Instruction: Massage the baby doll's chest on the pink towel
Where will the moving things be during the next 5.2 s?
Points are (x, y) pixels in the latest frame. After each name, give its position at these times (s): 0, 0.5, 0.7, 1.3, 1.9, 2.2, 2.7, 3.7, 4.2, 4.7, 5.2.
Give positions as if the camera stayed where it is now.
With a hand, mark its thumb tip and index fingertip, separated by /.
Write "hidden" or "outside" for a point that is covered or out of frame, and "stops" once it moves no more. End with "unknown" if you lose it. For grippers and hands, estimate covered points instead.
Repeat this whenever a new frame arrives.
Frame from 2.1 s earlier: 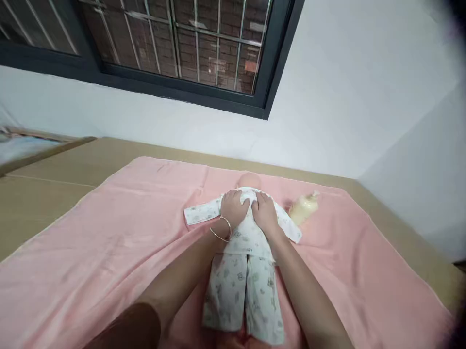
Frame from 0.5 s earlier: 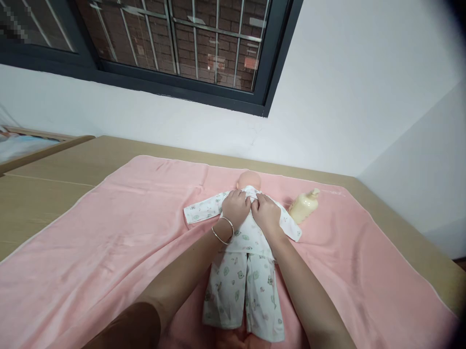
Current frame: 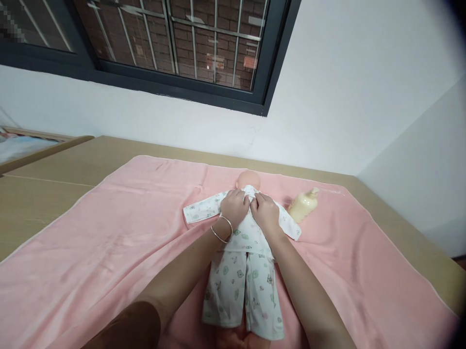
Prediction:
left hand: (245, 196)/(245, 195) (246, 196)/(246, 197) (245, 196)/(244, 193) (246, 196)/(245, 196) (246, 194)/(246, 190) (241, 191)/(246, 189) (236, 189)/(243, 186) (238, 189)/(245, 191) (239, 188)/(245, 190) (273, 181)/(292, 189) (283, 188)/(304, 193)
right hand: (256, 199)/(253, 194) (253, 200)/(251, 194) (256, 199)/(254, 195) (257, 199)/(255, 198) (256, 200)/(250, 190) (254, 199)/(252, 188) (243, 203)/(243, 191) (245, 203)/(246, 192) (244, 204)/(246, 191) (303, 183)/(297, 174) (308, 188)/(302, 192)

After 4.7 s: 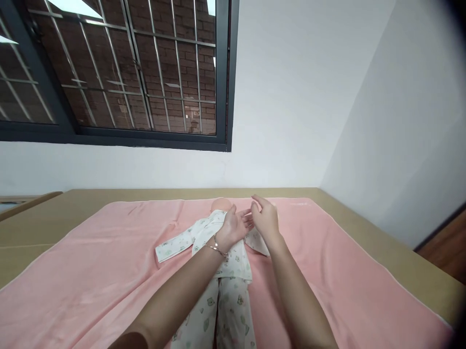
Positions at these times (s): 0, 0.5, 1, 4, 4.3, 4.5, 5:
left hand: (235, 205)/(252, 209) (245, 210)/(262, 210) (211, 219)/(229, 218) (191, 237)/(210, 210) (192, 227)/(208, 202) (184, 228)/(191, 202) (151, 210)/(154, 191)
right hand: (255, 202)/(252, 196) (265, 205)/(263, 210) (251, 201)/(254, 196) unknown

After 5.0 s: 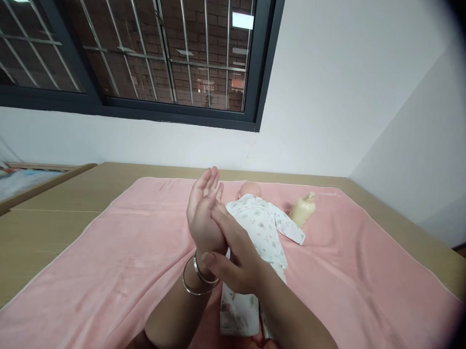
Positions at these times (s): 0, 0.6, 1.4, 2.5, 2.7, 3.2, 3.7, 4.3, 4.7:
left hand: (213, 191)/(211, 170) (231, 183)/(237, 177) (246, 194)/(251, 199) (234, 198)/(241, 197) (234, 198)/(241, 198) (236, 199)/(243, 201) stops
right hand: (198, 248)/(206, 203) (227, 224)/(224, 225) (268, 201)/(266, 187) (247, 217)/(243, 205) (243, 214)/(242, 201) (244, 212)/(242, 201) (252, 206)/(262, 199) (249, 204)/(250, 198) (244, 207)/(242, 200)

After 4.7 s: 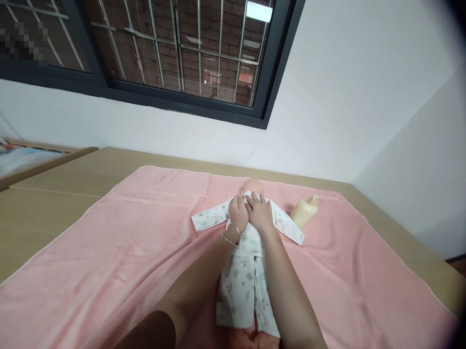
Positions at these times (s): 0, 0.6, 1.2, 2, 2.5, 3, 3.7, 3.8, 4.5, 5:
left hand: (239, 196)/(245, 198) (237, 196)/(245, 197) (237, 196)/(244, 196) (244, 202)/(246, 195) (251, 203)/(251, 196) stops
right hand: (246, 203)/(244, 196) (248, 205)/(250, 196) (249, 203)/(257, 195) (262, 201)/(258, 198) (257, 201)/(260, 195) (258, 201)/(260, 207) stops

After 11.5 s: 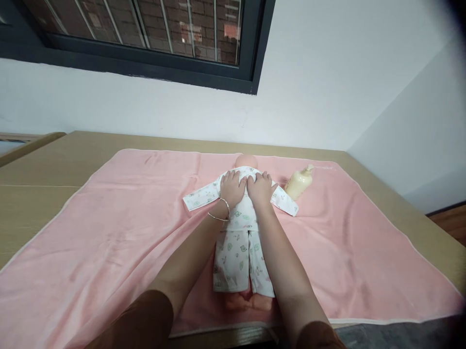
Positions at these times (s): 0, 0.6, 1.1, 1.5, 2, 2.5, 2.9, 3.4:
left hand: (244, 178)/(242, 173) (227, 167)/(239, 170) (224, 165)/(238, 168) (224, 163)/(238, 167) (245, 164)/(261, 168) (288, 164)/(301, 169) (290, 168)/(304, 171) (281, 186)/(295, 191)
right hand: (252, 177)/(255, 175) (242, 176)/(247, 167) (242, 175)/(247, 165) (237, 181)/(242, 172) (307, 163)/(306, 151) (317, 165)/(301, 168) (316, 164)/(309, 158) (309, 162)/(307, 156)

